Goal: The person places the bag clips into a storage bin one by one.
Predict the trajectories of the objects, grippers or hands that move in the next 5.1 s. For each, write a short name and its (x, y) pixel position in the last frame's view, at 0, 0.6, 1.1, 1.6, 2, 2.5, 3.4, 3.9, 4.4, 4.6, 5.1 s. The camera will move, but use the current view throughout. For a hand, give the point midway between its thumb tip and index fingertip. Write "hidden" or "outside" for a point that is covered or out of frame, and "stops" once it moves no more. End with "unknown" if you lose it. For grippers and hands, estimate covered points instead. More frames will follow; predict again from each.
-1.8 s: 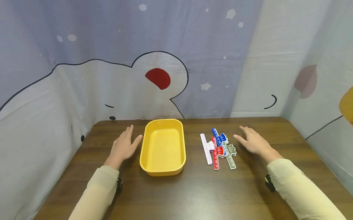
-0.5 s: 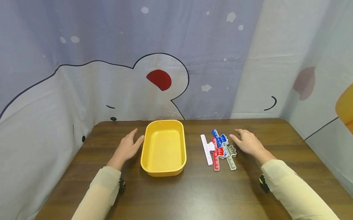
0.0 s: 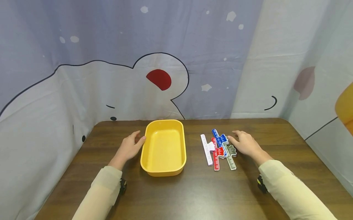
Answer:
right hand: (228, 134) (226, 136) (224, 137) (223, 137) (222, 137) (221, 137) (224, 136) stops

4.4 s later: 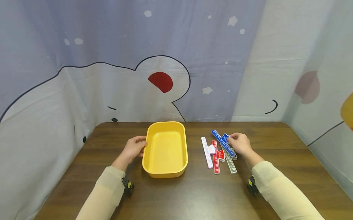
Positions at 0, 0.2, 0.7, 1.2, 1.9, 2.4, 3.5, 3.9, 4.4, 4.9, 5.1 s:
blue bag clip: (224, 142) (224, 142) (223, 142) (222, 141) (220, 140) (218, 140) (215, 139) (213, 139) (212, 139) (210, 140) (209, 140)
right hand: (226, 138) (226, 138) (226, 137) (224, 136) (223, 135) (221, 135) (218, 134) (217, 135) (215, 135) (213, 135) (212, 135)

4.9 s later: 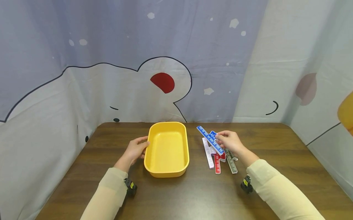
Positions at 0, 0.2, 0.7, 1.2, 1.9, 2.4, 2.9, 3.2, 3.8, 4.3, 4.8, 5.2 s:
blue bag clip: (211, 140) (210, 140) (208, 140) (207, 140) (202, 141) (199, 141) (195, 142) (193, 143) (190, 144) (185, 146) (182, 147) (180, 147)
right hand: (214, 135) (213, 135) (211, 134) (209, 134) (204, 135) (201, 136) (197, 136) (195, 136) (192, 138) (187, 139) (185, 140) (182, 140)

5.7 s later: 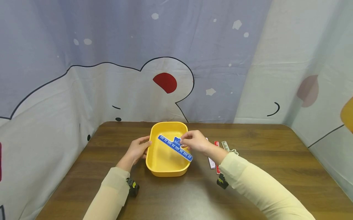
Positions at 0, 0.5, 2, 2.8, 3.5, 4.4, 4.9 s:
blue bag clip: (176, 147) (172, 148) (167, 149) (165, 150) (164, 152) (162, 154) (162, 156)
right hand: (179, 141) (176, 142) (171, 144) (169, 145) (167, 148) (165, 150) (164, 151)

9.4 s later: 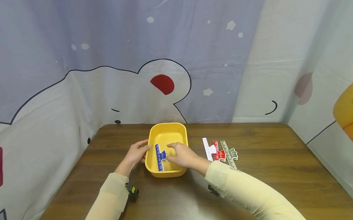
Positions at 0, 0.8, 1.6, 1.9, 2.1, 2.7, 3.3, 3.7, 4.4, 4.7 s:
right hand: (165, 150) (169, 149) (174, 147) (176, 147) (177, 147) (182, 146) (186, 145) (190, 145) (195, 146) (197, 146)

